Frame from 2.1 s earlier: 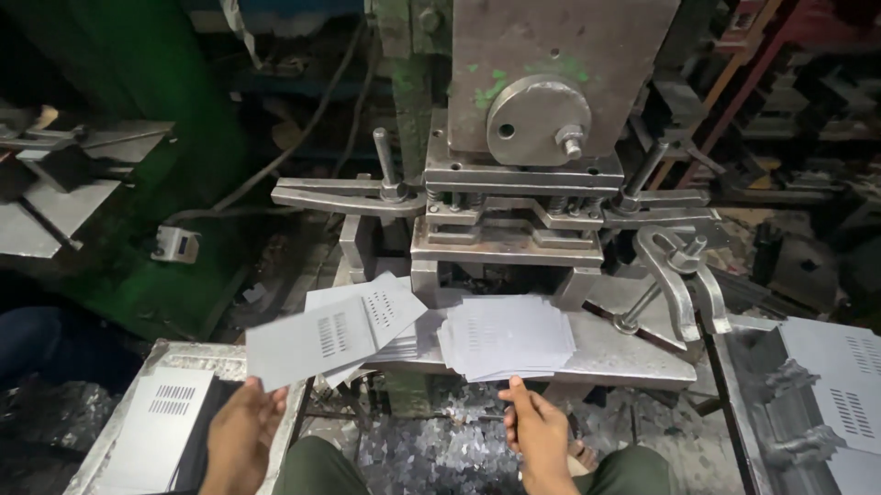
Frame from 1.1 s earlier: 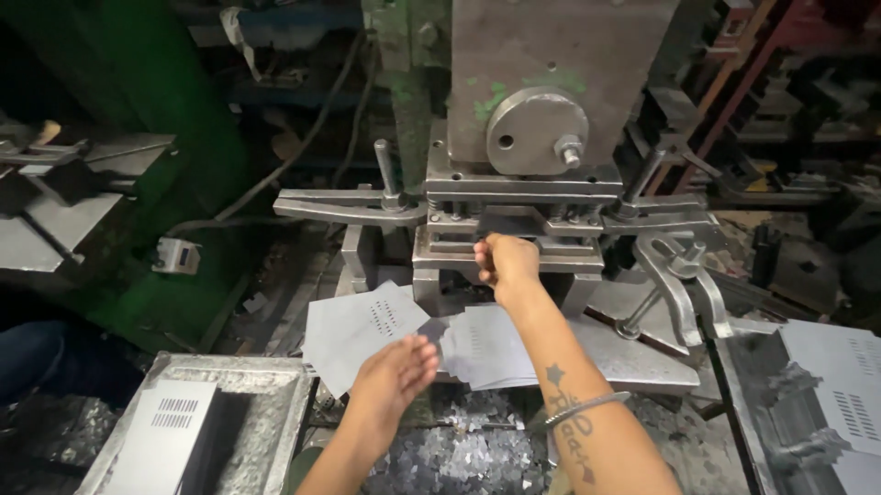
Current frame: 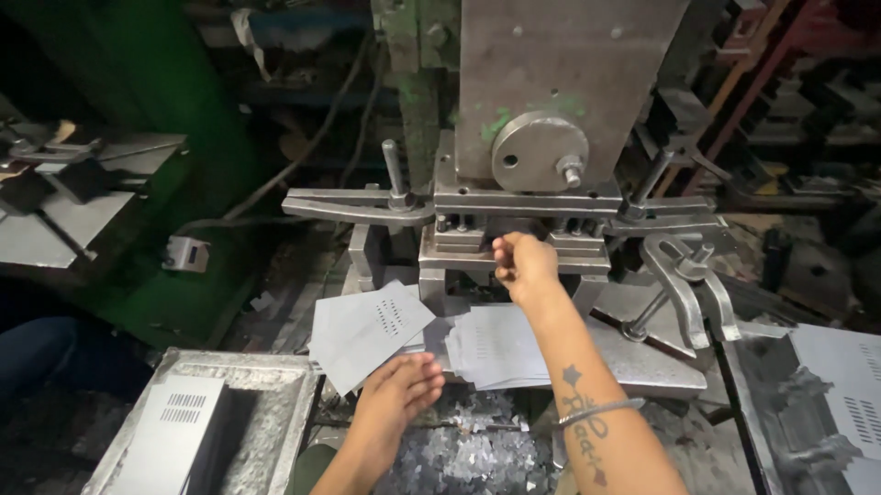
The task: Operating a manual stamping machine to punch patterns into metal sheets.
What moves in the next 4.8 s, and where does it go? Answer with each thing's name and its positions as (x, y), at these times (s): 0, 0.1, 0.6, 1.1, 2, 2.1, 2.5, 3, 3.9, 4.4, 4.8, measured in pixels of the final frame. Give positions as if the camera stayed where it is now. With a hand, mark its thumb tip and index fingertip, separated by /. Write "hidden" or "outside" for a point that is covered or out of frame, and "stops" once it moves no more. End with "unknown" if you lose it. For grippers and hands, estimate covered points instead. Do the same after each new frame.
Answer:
grey slotted metal sheet: (512, 237) (515, 237) (510, 386) (520, 266) (517, 232) (517, 230) (520, 231) (516, 239) (514, 354) stops
grey slotted metal sheet: (369, 333) (369, 333) (369, 333) (369, 333) (369, 333) (369, 333) (378, 326) (354, 349) (525, 270) (529, 237) (521, 235)
left hand: (419, 361)/(437, 359) (424, 356)/(438, 349) (454, 316)/(469, 334) (465, 279)/(466, 279) (311, 396)/(353, 393) (301, 385)/(340, 389) (337, 365)/(349, 373) (308, 384)/(316, 381) (443, 270)/(454, 275) (405, 339)/(422, 341) (416, 338)/(428, 337)
right hand: (511, 239)/(502, 240) (511, 238)/(507, 240) (556, 373)/(555, 376) (518, 290)/(511, 292) (518, 238)/(512, 237) (517, 237)/(512, 234) (518, 238)/(512, 237) (518, 247)/(515, 247) (514, 289)/(502, 294) (513, 238)/(506, 240) (515, 237)/(507, 240)

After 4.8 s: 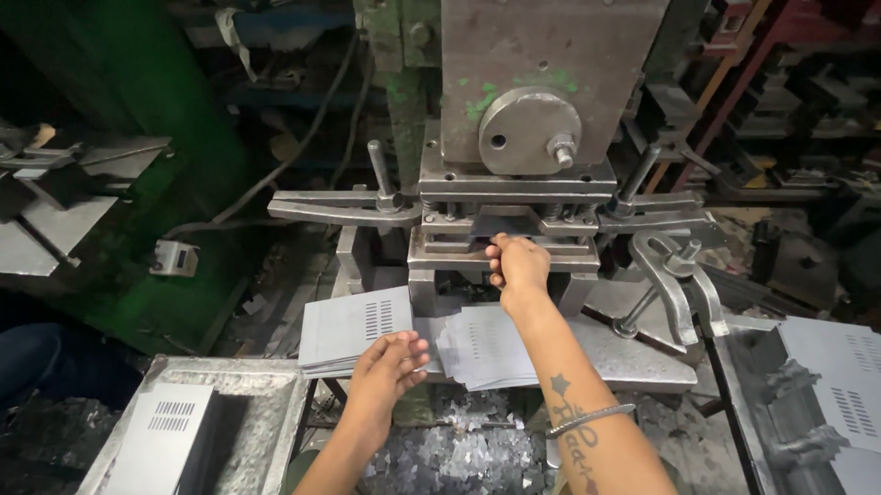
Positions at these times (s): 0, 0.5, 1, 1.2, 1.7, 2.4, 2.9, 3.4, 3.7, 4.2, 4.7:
grey slotted metal sheet: (505, 234) (507, 232) (493, 242) (500, 314) (495, 336) (511, 274) (505, 231) stops
left hand: (405, 339)/(417, 338) (394, 348)/(407, 347) (391, 353)/(404, 352) (377, 337)/(401, 344) (422, 317)/(433, 315) (457, 300)/(460, 295) (397, 357)/(407, 353) (304, 321)/(308, 313) (303, 338)/(277, 351) (308, 347)/(302, 347) (303, 349)/(302, 365)
right hand: (504, 236)/(496, 239) (505, 236)/(496, 238) (505, 245)/(499, 248) (532, 335)/(533, 352) (542, 368)/(530, 374) (514, 308)/(506, 312) (492, 234)/(482, 238) (509, 233)/(501, 235) stops

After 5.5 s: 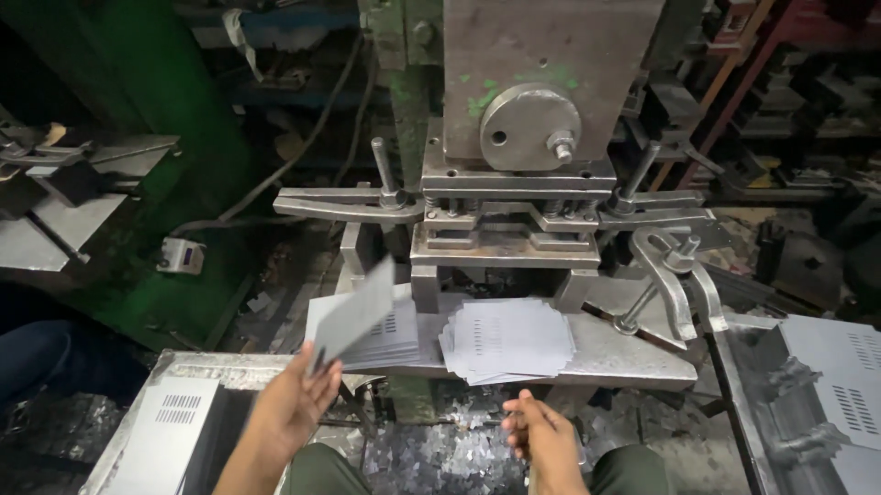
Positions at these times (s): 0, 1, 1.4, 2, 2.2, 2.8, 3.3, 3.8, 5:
grey slotted metal sheet: (352, 316) (343, 326) (511, 265) (513, 235) (504, 231) (508, 230) (507, 326) (518, 287) (515, 229)
left hand: (304, 347)/(323, 350) (278, 371)/(272, 363) (438, 284)/(453, 290) (405, 344)/(423, 341) (417, 346)/(432, 343) (401, 360)/(416, 358) (392, 320)/(419, 324) (440, 294)/(450, 289) (327, 401)/(343, 398)
right hand: (528, 395)/(508, 409) (505, 410)/(488, 421) (508, 301)/(495, 300) (504, 235)/(494, 242) (505, 234)/(497, 239) (506, 234)/(498, 240) (561, 334)/(557, 339) (532, 347)/(519, 326) (520, 236)/(508, 240)

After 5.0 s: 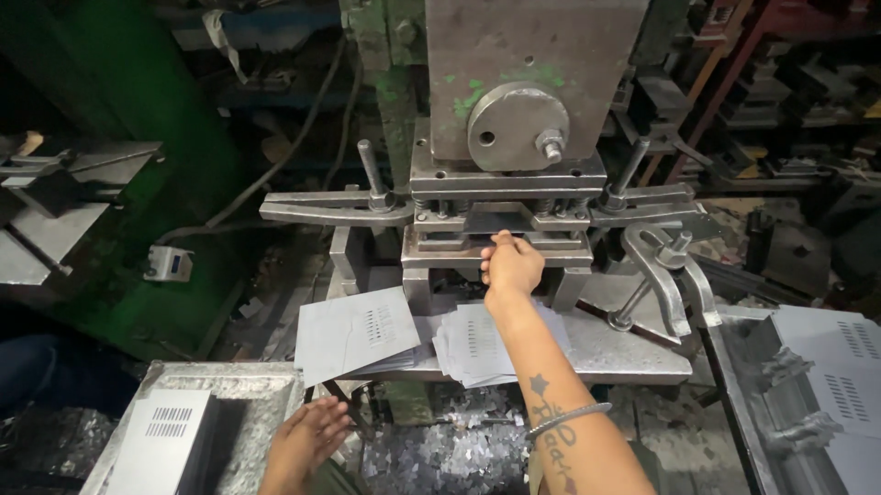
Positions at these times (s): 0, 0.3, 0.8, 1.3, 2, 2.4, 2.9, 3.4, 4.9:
grey slotted metal sheet: (498, 230) (497, 230) (494, 239) (479, 344) stops
grey slotted metal sheet: (355, 334) (355, 334) (350, 338) (351, 340) (498, 236) (490, 231) (495, 227) (492, 287) (495, 232)
left hand: (317, 407)/(333, 403) (279, 393)/(309, 395) (300, 377)/(306, 378) (286, 390)/(297, 383) (416, 330)/(426, 320) (385, 358)/(396, 355) (387, 371)/(398, 367) (379, 360)/(399, 359) (393, 348)/(404, 343)
right hand: (506, 234)/(494, 238) (505, 234)/(490, 241) (497, 239)/(494, 237) (512, 382)/(498, 403) (487, 240)/(479, 240) (488, 234)/(481, 238) (493, 232)/(487, 239) (522, 308)/(516, 317) (498, 236)/(492, 236)

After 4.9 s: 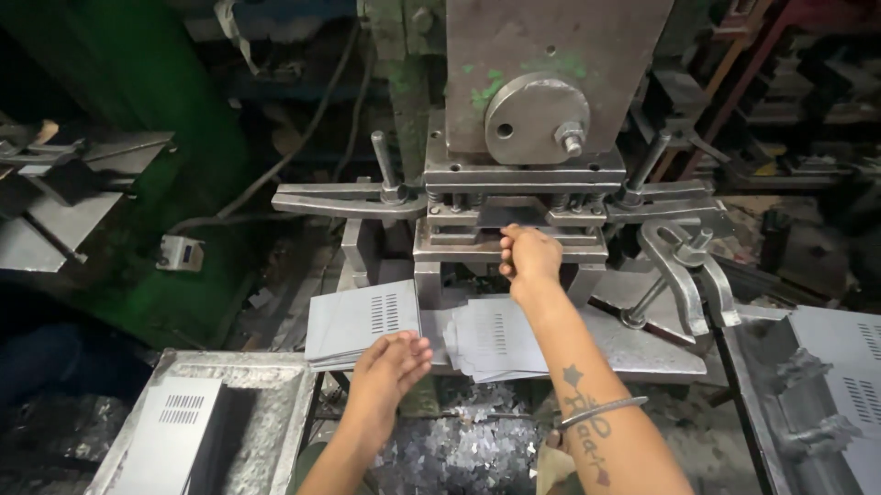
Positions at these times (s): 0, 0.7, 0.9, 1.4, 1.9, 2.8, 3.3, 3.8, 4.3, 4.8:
grey slotted metal sheet: (512, 224) (514, 223) (513, 225) (521, 287) (507, 334) stops
grey slotted metal sheet: (362, 320) (363, 319) (359, 323) (351, 335) (312, 348) (512, 231) (507, 224) (512, 222) (510, 219) (518, 369)
left hand: (406, 339)/(417, 335) (312, 351)/(317, 379) (320, 367)/(310, 373) (310, 377)/(323, 385) (246, 384)/(264, 384) (436, 322)/(454, 322) (414, 375)/(432, 378) (410, 381)/(429, 386) (408, 366)/(428, 368) (425, 299)/(453, 307)
right hand: (513, 229)/(507, 229) (514, 230)/(503, 233) (514, 231)/(504, 232) (530, 327)/(526, 334) (527, 385)/(510, 399) (507, 235)/(497, 238) (509, 229)/(501, 230) (514, 227)/(502, 230) (514, 225)/(505, 226) (557, 344)/(533, 336)

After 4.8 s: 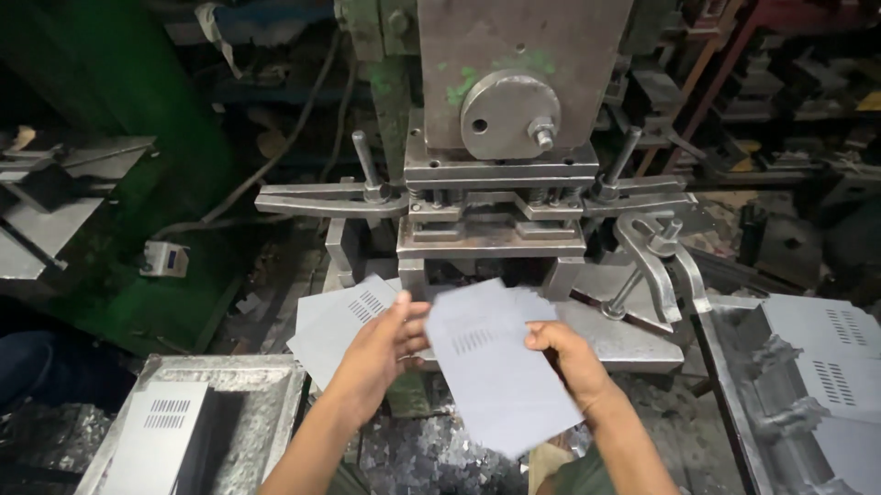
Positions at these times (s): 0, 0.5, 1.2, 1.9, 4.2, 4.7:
grey slotted metal sheet: (498, 366) (491, 261) (493, 224) (492, 221) (473, 323) (473, 323)
left hand: (404, 299)/(434, 307) (426, 274)/(431, 273) (359, 402)/(378, 405) (316, 374)/(328, 380) unknown
right hand: (538, 340)/(515, 333) (503, 316)/(491, 300) (482, 228)/(475, 230) (492, 226)/(486, 226) unknown

